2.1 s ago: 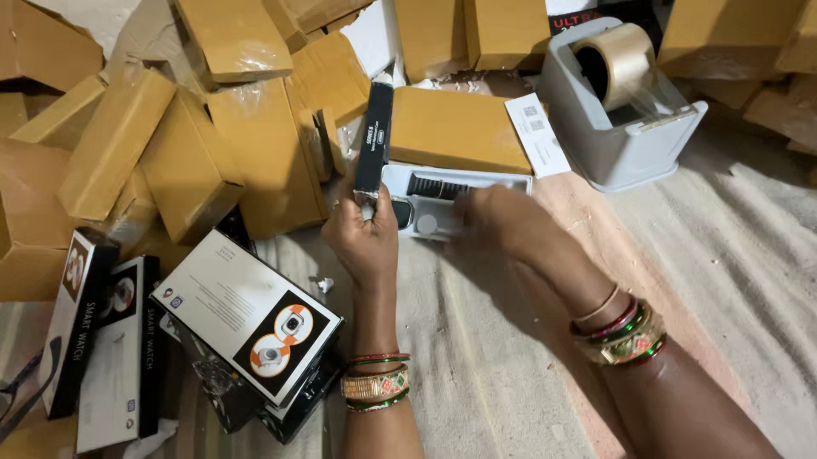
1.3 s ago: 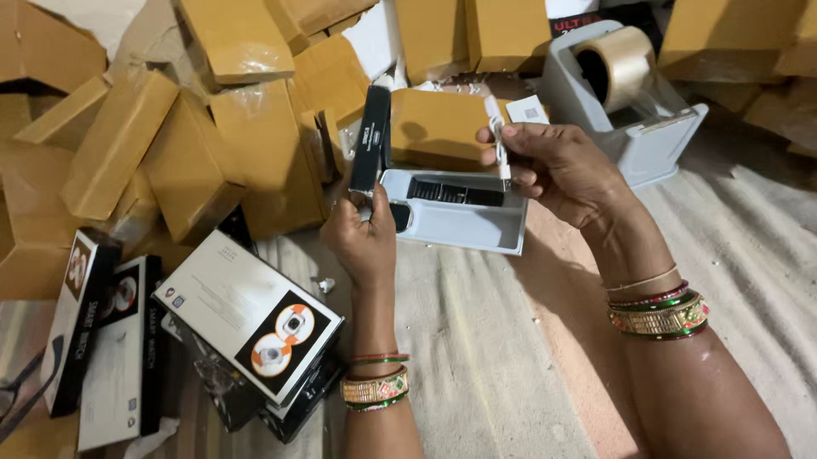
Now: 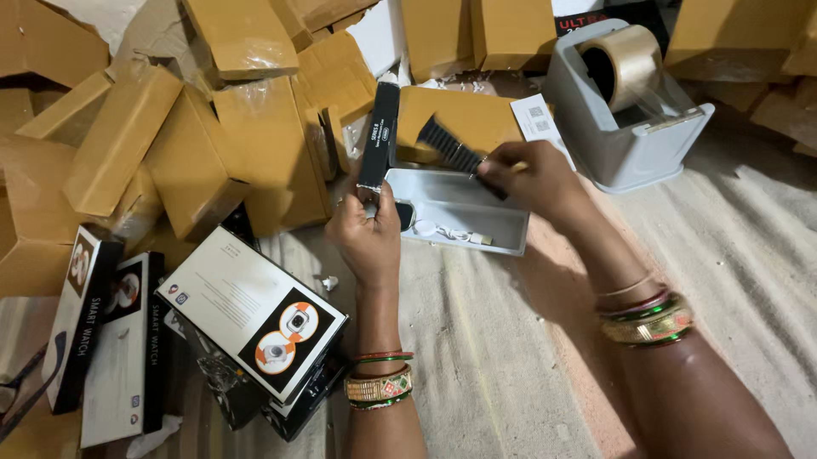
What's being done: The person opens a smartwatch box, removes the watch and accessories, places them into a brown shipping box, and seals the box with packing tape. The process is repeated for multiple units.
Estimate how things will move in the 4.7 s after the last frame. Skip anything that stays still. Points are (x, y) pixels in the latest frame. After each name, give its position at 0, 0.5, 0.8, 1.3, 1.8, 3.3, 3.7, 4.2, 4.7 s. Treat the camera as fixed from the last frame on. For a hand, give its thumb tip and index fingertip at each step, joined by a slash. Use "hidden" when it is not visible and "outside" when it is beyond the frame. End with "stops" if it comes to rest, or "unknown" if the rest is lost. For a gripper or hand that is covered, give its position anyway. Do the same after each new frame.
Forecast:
black ULTRA smartwatch box lid: (379, 139) (377, 139) (381, 140) (387, 137) (387, 136) (385, 137) (388, 137) (391, 138) (396, 139)
black watch strap: (461, 156) (459, 178) (440, 190) (465, 193) stops
smartwatch body: (403, 215) (403, 215) (403, 215) (403, 215) (412, 216) (513, 154) (491, 154) (441, 188) (421, 205)
left hand: (381, 179)/(372, 185) (381, 182)/(373, 191) (385, 181)/(377, 186) (388, 179)/(376, 175) (385, 181)/(373, 163) (385, 178)/(380, 172) (390, 180)/(382, 169) stops
right hand: (483, 168)/(487, 171) (486, 184)/(491, 171) (451, 201)/(456, 181) (433, 230)/(435, 229) (425, 228)/(414, 213) (566, 100)/(492, 121) (510, 102)/(467, 137) (449, 186)/(440, 180) (438, 209)/(426, 194)

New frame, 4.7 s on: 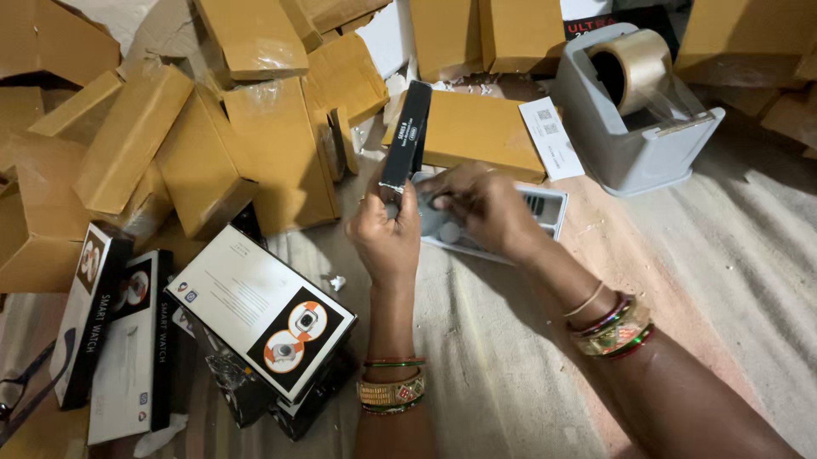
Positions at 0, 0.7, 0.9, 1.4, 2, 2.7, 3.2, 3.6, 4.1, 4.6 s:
smartwatch body: (431, 204) (432, 220) (432, 220) (425, 222) (425, 222) (425, 222) (425, 222) hidden hidden hidden
white QR code leaflet: (550, 138) (550, 138) (550, 138) (550, 138) (553, 120) (480, 207) (461, 210) (482, 224) stops
left hand: (404, 178)/(390, 162) (407, 181)/(394, 164) (408, 181)/(395, 163) (408, 182)/(395, 175) (401, 182)/(393, 174) (401, 180)/(385, 163) (402, 182)/(390, 173) (407, 183)/(395, 178) (404, 181)/(394, 186) (406, 183)/(397, 186)
right hand: (446, 208)/(435, 192) (431, 246)/(423, 207) (429, 243)/(423, 196) (447, 205)/(439, 183) (566, 135)/(581, 110) (512, 198)/(513, 175) (466, 231)/(465, 194) (494, 140)/(479, 120) (685, 59)/(715, 48) (504, 122)/(483, 178)

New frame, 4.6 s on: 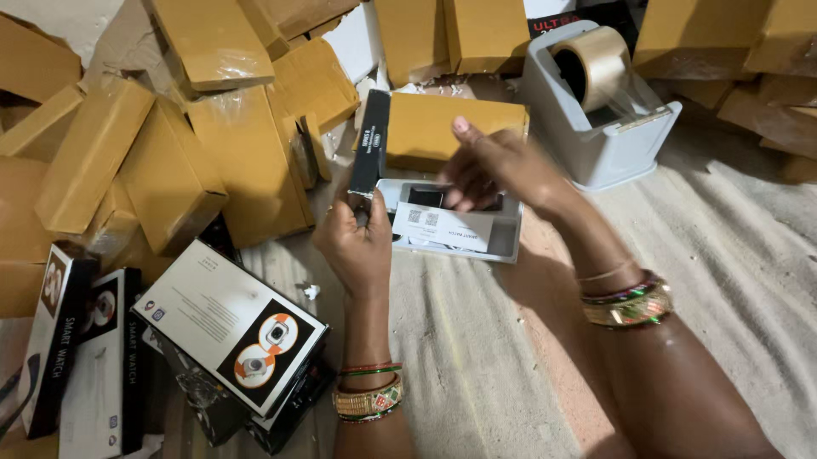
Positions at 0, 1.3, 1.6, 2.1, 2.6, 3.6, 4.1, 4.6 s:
black ULTRA smartwatch box lid: (370, 144) (419, 178) (423, 209) (421, 210) (424, 217) (394, 190) (453, 91) (505, 27)
brown shipping box: (449, 131) (449, 131) (449, 131) (449, 131) (449, 131) (449, 131) (435, 149) (370, 82)
left hand: (373, 189)/(364, 192) (433, 204)/(415, 169) (466, 252)/(449, 201) (379, 211)/(354, 218) (393, 224)/(351, 213) (374, 183)/(368, 175) (394, 156)/(398, 160) (368, 103)/(301, 95)
right hand: (463, 125)/(450, 179) (503, 162)/(504, 163) (489, 183)/(503, 177) (486, 191)/(498, 175) (491, 209)/(505, 170) (482, 134)/(474, 171) (522, 103)/(522, 84) (580, 67)/(574, 49)

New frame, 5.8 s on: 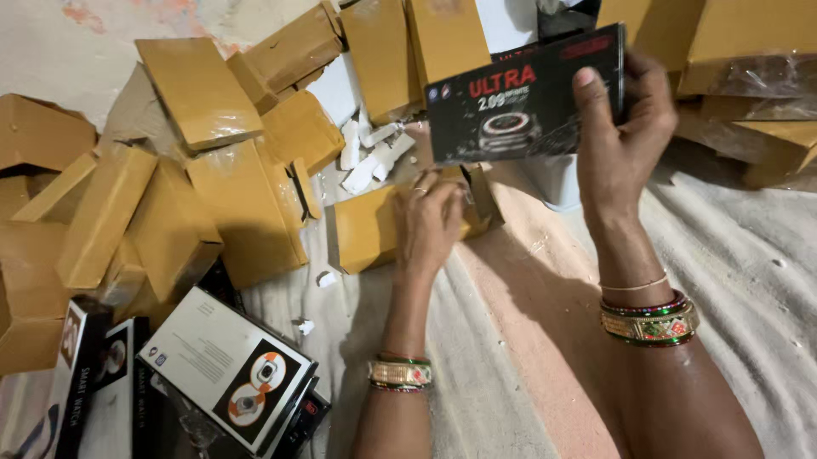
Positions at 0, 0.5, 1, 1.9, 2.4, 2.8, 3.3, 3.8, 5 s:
black ULTRA smartwatch box lid: (526, 97) (552, 119) (541, 136) (552, 114) (451, 131) (420, 120) (439, 126) (443, 140) hidden
brown shipping box: (406, 219) (402, 223) (398, 224) (407, 202) (423, 176) (435, 168) (440, 174) (438, 190) (416, 201)
left hand: (461, 202)/(460, 194) (476, 224)/(462, 190) (486, 237)/(461, 170) (488, 223)/(451, 111) (490, 184)/(417, 96) (484, 159)/(359, 89) (457, 150)/(378, 103) (415, 136)/(402, 122) (366, 149)/(370, 142)
right hand: (583, 74)/(600, 58) (596, 76)/(635, 34) (579, 93)/(611, 59) (611, 60)/(642, 45) (464, 142)/(465, 110) (468, 133)/(474, 76) (500, 112)/(487, 88) (504, 129)/(474, 111) (429, 180)/(426, 147)

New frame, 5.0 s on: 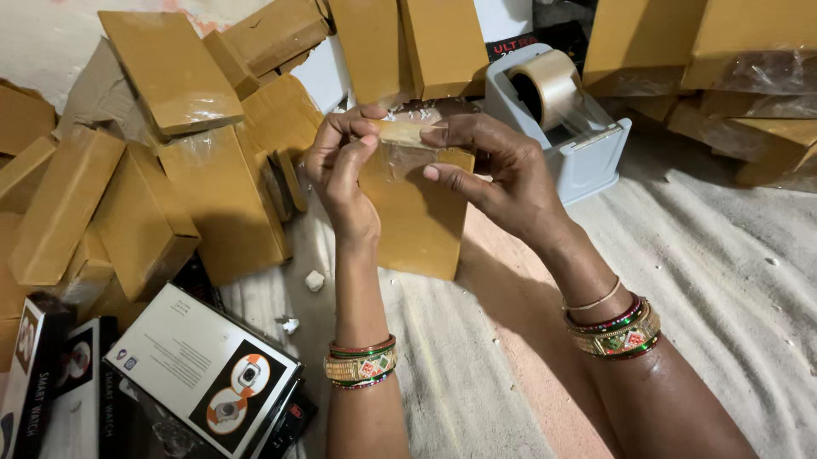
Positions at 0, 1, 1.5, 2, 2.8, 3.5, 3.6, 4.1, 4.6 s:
brown shipping box: (416, 198) (418, 226) (414, 228) (420, 229) (415, 223) (412, 225) (412, 225) (417, 228) (415, 235)
strip of clear tape: hidden (597, 117) (600, 129) (617, 145) (610, 147) (613, 155) (605, 157) (537, 176) (424, 201)
left hand: (365, 141)/(370, 133) (427, 208)/(378, 190) (425, 211)/(376, 195) (425, 211)/(377, 196) (427, 187)/(386, 170) (423, 187)/(382, 171) (422, 189)/(383, 172) (421, 200)/(387, 173) (447, 218)/(409, 189)
right hand: (433, 176)/(431, 141) (610, 111)/(605, 125) (633, 128)/(630, 138) (621, 144)/(625, 153) (606, 156)/(619, 161) (611, 168)/(619, 171) (631, 170)/(673, 160) (556, 168)/(552, 158) (455, 202)/(458, 188)

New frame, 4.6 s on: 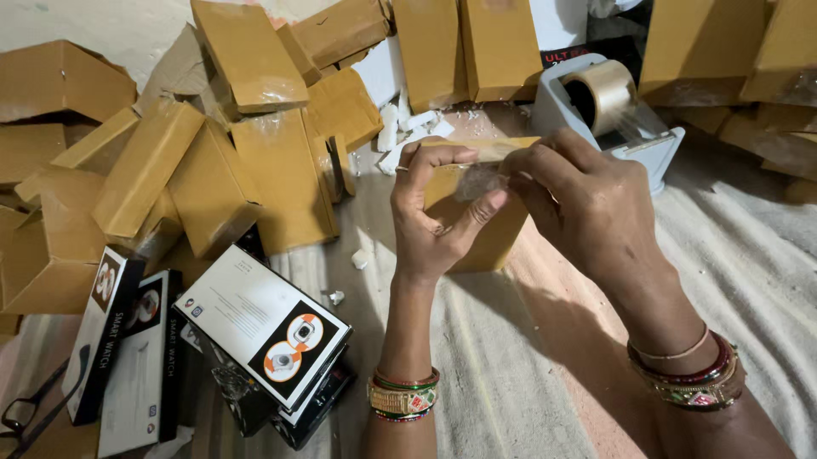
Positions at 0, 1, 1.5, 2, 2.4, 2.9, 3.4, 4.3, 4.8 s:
brown shipping box: (472, 207) (480, 208) (483, 200) (475, 173) (441, 215) (440, 216) (446, 189) (446, 225) (454, 225)
strip of clear tape: (483, 176) (478, 178) (489, 157) (530, 121) hidden hidden hidden hidden hidden
left hand: (504, 191)/(470, 164) (449, 164)/(451, 146) (468, 177)/(441, 147) (426, 197)/(414, 189) (369, 191)/(383, 199) (381, 199)/(385, 201) (334, 195)/(337, 171) (371, 200)/(369, 203) (368, 200)/(371, 201)
right hand: (511, 179)/(516, 165) (483, 182)/(471, 149) (523, 157)/(518, 138) (566, 140)/(554, 141) (442, 239)/(463, 181) (433, 217)/(459, 163) (574, 122)/(530, 129) (477, 192)/(488, 164) (496, 177)/(515, 160)

